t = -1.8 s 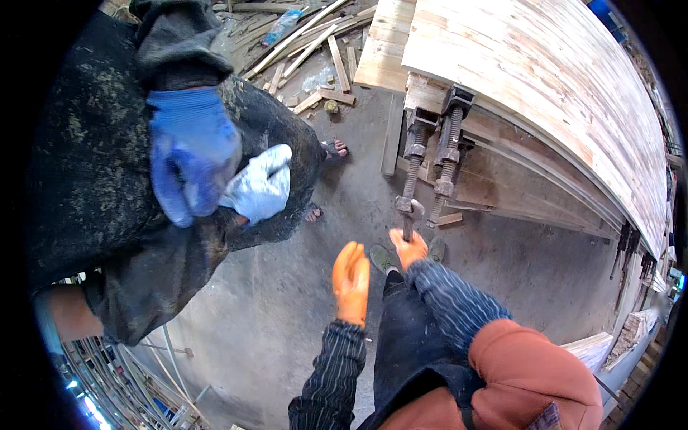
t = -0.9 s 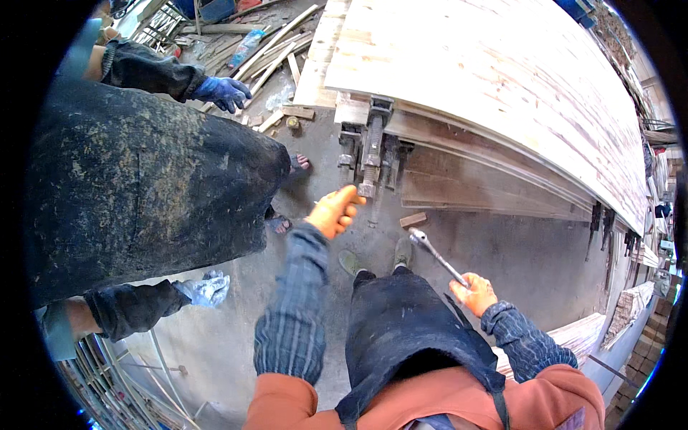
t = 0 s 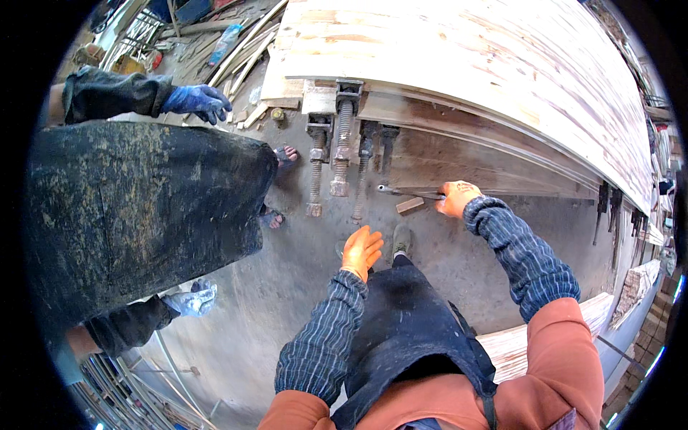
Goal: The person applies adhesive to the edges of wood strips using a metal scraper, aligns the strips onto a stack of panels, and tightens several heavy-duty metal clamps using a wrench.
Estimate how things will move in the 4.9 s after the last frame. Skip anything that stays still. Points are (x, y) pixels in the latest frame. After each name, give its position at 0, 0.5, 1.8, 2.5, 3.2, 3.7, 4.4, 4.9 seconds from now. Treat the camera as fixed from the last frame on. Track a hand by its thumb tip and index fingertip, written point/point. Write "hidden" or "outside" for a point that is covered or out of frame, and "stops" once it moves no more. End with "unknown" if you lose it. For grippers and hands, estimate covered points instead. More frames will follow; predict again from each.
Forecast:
adjustable steel wrench: (413, 192) (397, 204) (465, 259) (462, 262) (477, 253) (521, 257) (595, 288) (616, 247)
metal clamp with long screw: (601, 207) (601, 207) (601, 207) (601, 207) (601, 207) (601, 207) (601, 207) (596, 191)
left hand: (364, 230)/(367, 228) (370, 221)/(366, 216) (377, 177)/(386, 186) (358, 196)/(373, 206) (336, 175)/(340, 172) (316, 171)/(322, 171) (578, 223)/(573, 218) (582, 207)/(576, 220)
right hand: (439, 204)/(444, 198) (403, 207)/(403, 216) (465, 284)/(461, 281) (462, 293)/(459, 288) (471, 280)/(469, 279) (509, 280)/(506, 283) (589, 306)/(584, 304) (614, 265)/(610, 265)

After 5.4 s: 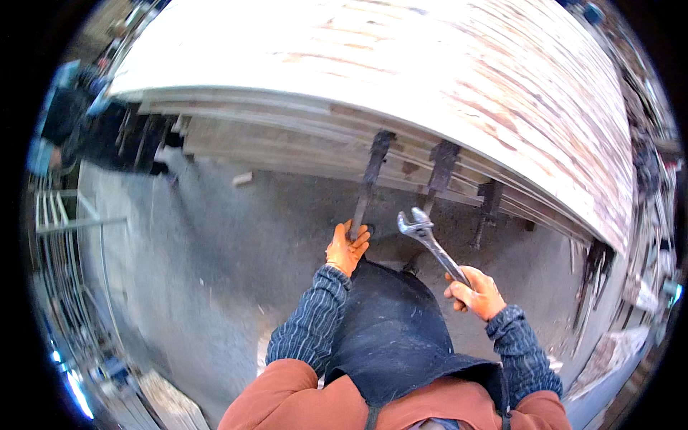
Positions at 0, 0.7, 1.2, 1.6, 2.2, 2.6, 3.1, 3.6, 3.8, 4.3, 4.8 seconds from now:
adjustable steel wrench: (436, 249) (391, 256) (385, 256) (435, 266) (442, 212) (436, 212) (430, 212) (422, 214) (360, 180) (302, 186) (487, 290)
metal clamp with long screw: (369, 178) (351, 196) (351, 184) (334, 163) stops
metal clamp with thick screw head: (439, 175) (439, 175) (439, 175) (439, 175) (415, 188) (408, 191) (403, 194) (403, 189) (412, 186) (414, 183) (407, 169)
left hand: (343, 223)/(356, 223) (341, 231)/(356, 226) (352, 223)/(361, 221) (390, 236)/(403, 235) (398, 202)/(408, 199) (392, 200)/(401, 196) (402, 199)/(401, 188) (386, 193)/(396, 191) (345, 198)/(353, 191) (309, 195)/(324, 197) (398, 170)/(410, 186)
right hand: (455, 288)/(451, 279) (432, 278)/(422, 261) (397, 273)/(399, 264) (447, 281)/(445, 284) (470, 218)/(468, 227) (461, 226)/(459, 233) (446, 219)/(441, 224) (417, 202)/(408, 215) (348, 158)/(339, 152) (279, 163)/(269, 162) (471, 313)/(467, 311)

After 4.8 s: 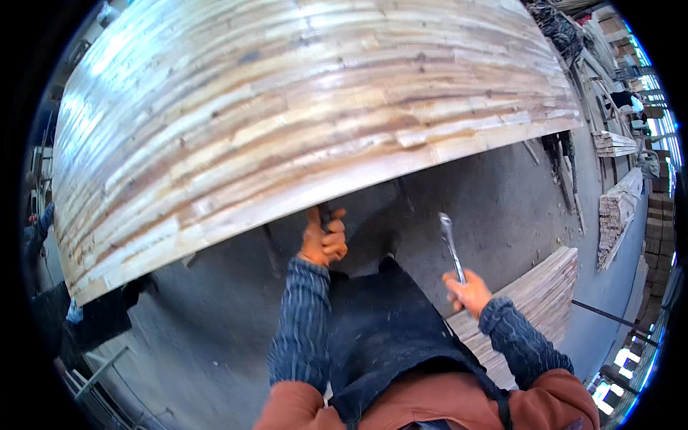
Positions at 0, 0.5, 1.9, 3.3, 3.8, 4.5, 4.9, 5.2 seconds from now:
adjustable steel wrench: (451, 249) (450, 226) (440, 215) (440, 214) (442, 217) (388, 248) (383, 246) (398, 240)
dark metal clamp with thin screw: (405, 196) (405, 196) (408, 206) (410, 204) (411, 207) (413, 193) (410, 220) (413, 209)
left hand: (319, 203)/(337, 211) (341, 236)/(345, 232) (403, 221)/(405, 211) (415, 219)/(415, 211) (389, 217)/(403, 208) (364, 247)/(380, 238) (368, 278)/(363, 273) (375, 235)/(365, 227)
right hand: (449, 277)/(446, 273) (456, 231)/(447, 247) (471, 212)/(458, 209) (469, 218)/(461, 212) (459, 221)/(450, 222) (376, 245)/(363, 247) (351, 257)/(348, 250) (376, 225)/(379, 217)

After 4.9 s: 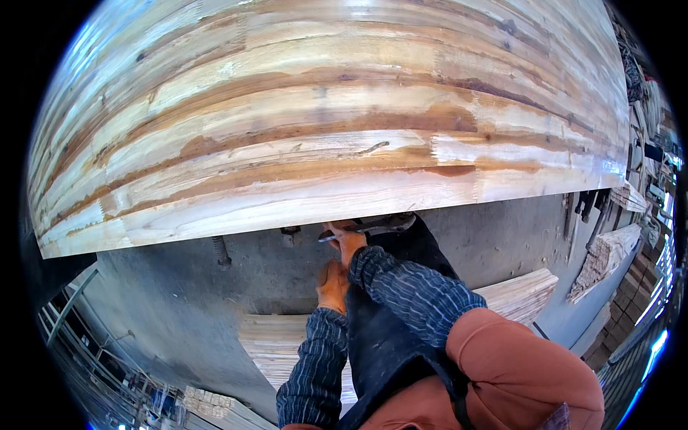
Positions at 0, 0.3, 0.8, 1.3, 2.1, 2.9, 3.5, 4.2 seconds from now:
adjustable steel wrench: (368, 228) (386, 225) (432, 232) (491, 287) (543, 289) (588, 241) (602, 215) (601, 138)
dark metal clamp with thin screw: (406, 219) (414, 215) (436, 202) (475, 182) (500, 213) stops
left hand: (342, 267)/(339, 258) (360, 231)/(349, 218) (412, 197)/(395, 186) (374, 165)/(395, 173) (516, 188)/(507, 188) (567, 181)/(563, 197) (563, 219)/(555, 211) (604, 196)/(596, 184)
right hand: (329, 234)/(327, 223) (366, 202)/(371, 193) (455, 256)/(459, 254) (485, 303)/(479, 307) (539, 304)/(531, 303) (589, 257)/(582, 260) (608, 228)/(599, 232) (597, 150)/(595, 149)

